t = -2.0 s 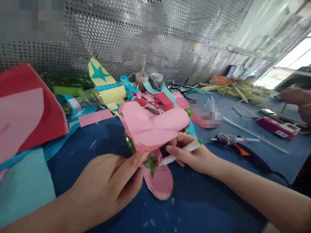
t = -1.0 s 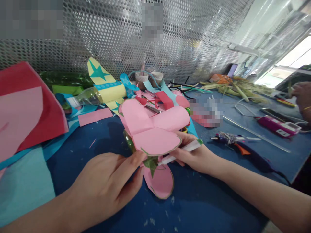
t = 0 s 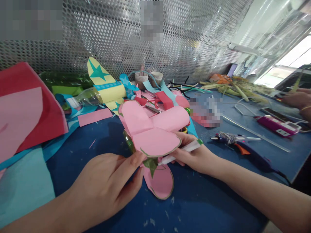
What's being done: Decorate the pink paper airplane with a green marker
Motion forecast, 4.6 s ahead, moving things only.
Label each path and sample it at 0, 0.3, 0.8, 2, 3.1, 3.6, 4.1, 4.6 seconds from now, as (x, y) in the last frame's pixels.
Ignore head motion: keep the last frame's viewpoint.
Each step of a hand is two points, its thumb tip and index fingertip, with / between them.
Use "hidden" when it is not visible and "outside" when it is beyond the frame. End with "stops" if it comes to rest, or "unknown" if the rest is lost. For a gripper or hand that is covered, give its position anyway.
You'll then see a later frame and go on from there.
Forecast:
left hand: (136, 168)/(147, 151) (138, 169)/(149, 153) (138, 169)/(148, 153) (138, 169)/(145, 154) (139, 168)/(145, 158) (137, 169)/(146, 154) (137, 169)/(146, 155) (136, 167)/(146, 158)

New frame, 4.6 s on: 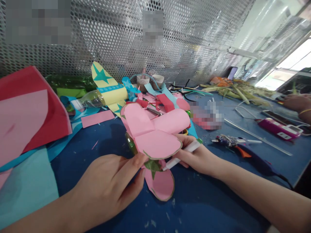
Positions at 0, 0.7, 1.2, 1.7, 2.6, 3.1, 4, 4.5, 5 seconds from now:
left hand: (138, 169)/(148, 159) (138, 170)/(147, 161) (139, 169)/(145, 164) (139, 171)/(145, 165) (139, 169)/(145, 162) (139, 170)/(146, 163) (139, 169)/(148, 155) (138, 171)/(153, 152) (139, 170)/(148, 154)
right hand: (164, 153)/(176, 156) (165, 151)/(177, 155) (165, 153)/(177, 156) (166, 152)/(179, 154) (168, 149)/(182, 152) (167, 148)/(181, 152) (167, 148)/(181, 152) (167, 149)/(181, 152) (166, 149)/(178, 153)

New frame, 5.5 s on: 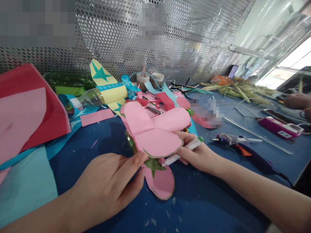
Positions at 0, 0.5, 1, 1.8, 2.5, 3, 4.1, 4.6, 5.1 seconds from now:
pink paper and bottle airplane: (156, 136) (156, 136) (156, 136) (147, 143) (150, 135) (143, 131) (145, 132) (147, 130) (148, 128)
green marker with white barrel: (184, 150) (186, 150) (184, 150) (205, 138) (214, 136) (172, 128) (166, 136) (170, 139) (174, 142)
left hand: (139, 169)/(147, 154) (140, 168)/(148, 153) (138, 169)/(146, 156) (125, 175)/(138, 175) (128, 148)/(140, 137) (127, 135)/(134, 127) (128, 139)/(134, 126) stops
right hand: (167, 149)/(178, 152) (169, 148)/(181, 152) (167, 149)/(179, 154) (203, 113)/(207, 136) (207, 111)/(204, 141) (150, 122)/(160, 130) (154, 132)/(151, 136) unknown

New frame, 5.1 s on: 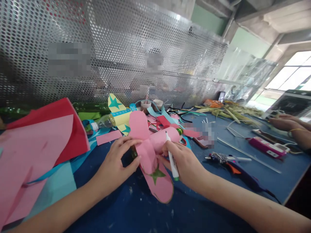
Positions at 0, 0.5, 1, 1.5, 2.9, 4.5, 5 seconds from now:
green marker with white barrel: (172, 158) (230, 150) (221, 158) (168, 154) (109, 212) (208, 125) (187, 134)
left hand: (137, 154)/(141, 144) (137, 155)/(141, 144) (138, 155)/(141, 145) (138, 156)/(143, 145) (128, 149)/(142, 144) (135, 155)/(141, 144) (137, 157)/(142, 145)
right hand: (162, 153)/(166, 158) (207, 141)/(218, 144) (191, 146)/(184, 151) (155, 149)/(165, 152) (107, 214)/(114, 226) (188, 125)/(186, 123) (166, 123)/(168, 132)

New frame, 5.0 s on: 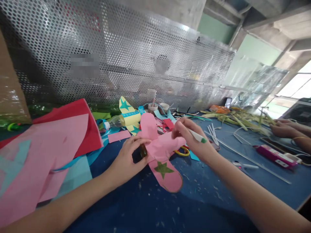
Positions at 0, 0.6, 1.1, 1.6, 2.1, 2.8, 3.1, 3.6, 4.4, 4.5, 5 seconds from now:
pink paper and bottle airplane: (160, 147) (159, 148) (158, 148) (158, 147) (158, 148) (159, 148) (159, 147) (158, 154) (158, 148) stops
green marker with white barrel: (195, 135) (179, 158) (176, 159) (176, 157) (183, 153) (178, 166) (178, 161) (175, 155) (181, 157) stops
right hand: (176, 125)/(177, 133) (162, 152)/(170, 154) (159, 154)/(167, 156) (161, 153)/(169, 156) (169, 148)/(177, 150) (163, 162)/(168, 164) (164, 157)/(170, 159) (161, 150)/(168, 152) (168, 151)/(174, 153) (169, 152)/(174, 154) (169, 157)/(175, 158)

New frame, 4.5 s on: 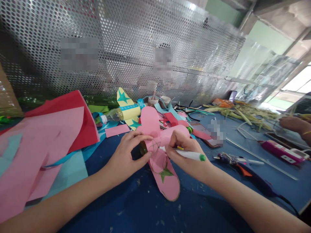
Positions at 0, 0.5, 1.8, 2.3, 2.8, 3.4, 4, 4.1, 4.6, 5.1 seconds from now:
green marker with white barrel: (184, 153) (184, 155) (186, 144) (182, 150) (181, 149) stops
right hand: (169, 148)/(175, 150) (169, 153)/(176, 154) (175, 138)/(177, 142) (172, 144)/(178, 149) (171, 144)/(178, 149) (169, 143)/(177, 148) stops

